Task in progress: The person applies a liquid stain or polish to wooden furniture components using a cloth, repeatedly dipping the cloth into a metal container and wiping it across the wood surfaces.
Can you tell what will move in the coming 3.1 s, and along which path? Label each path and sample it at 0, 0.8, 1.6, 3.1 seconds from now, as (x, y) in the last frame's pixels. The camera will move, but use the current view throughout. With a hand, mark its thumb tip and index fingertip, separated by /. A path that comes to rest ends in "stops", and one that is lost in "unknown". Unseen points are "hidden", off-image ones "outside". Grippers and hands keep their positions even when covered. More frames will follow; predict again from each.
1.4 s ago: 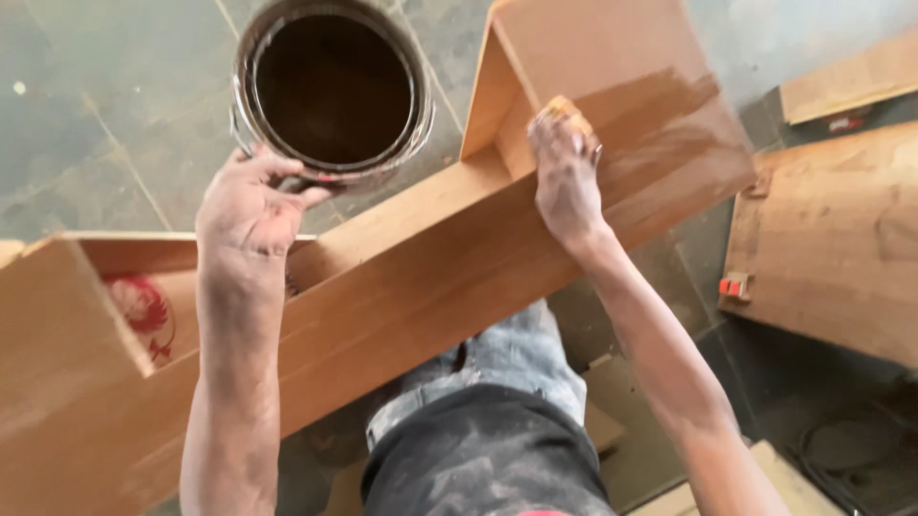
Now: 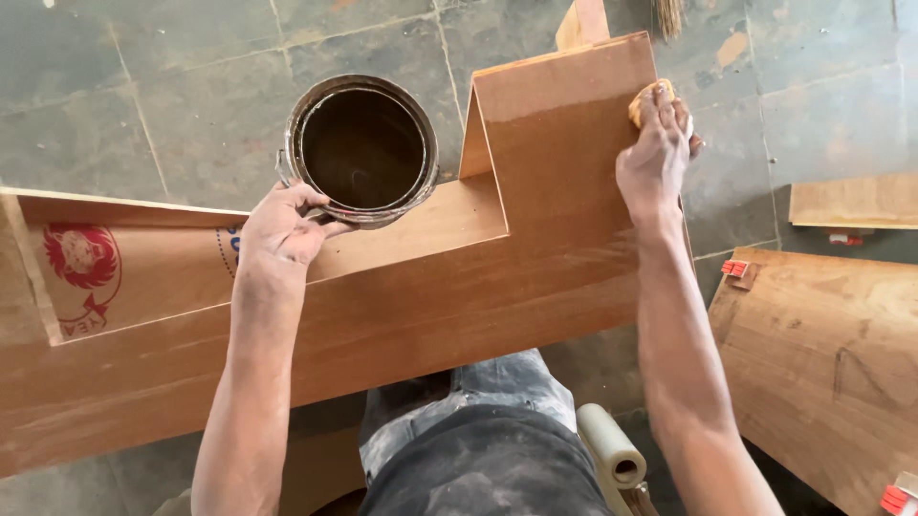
round metal can of stain: (361, 151) (367, 135) (598, 186) outside
orange stained cloth: (654, 105) (514, 56) outside outside
left hand: (321, 199)/(313, 172) (335, 202)/(312, 188) (468, 271)/(465, 238) outside
right hand: (643, 140)/(646, 83) (500, 91)/(485, 55) outside outside

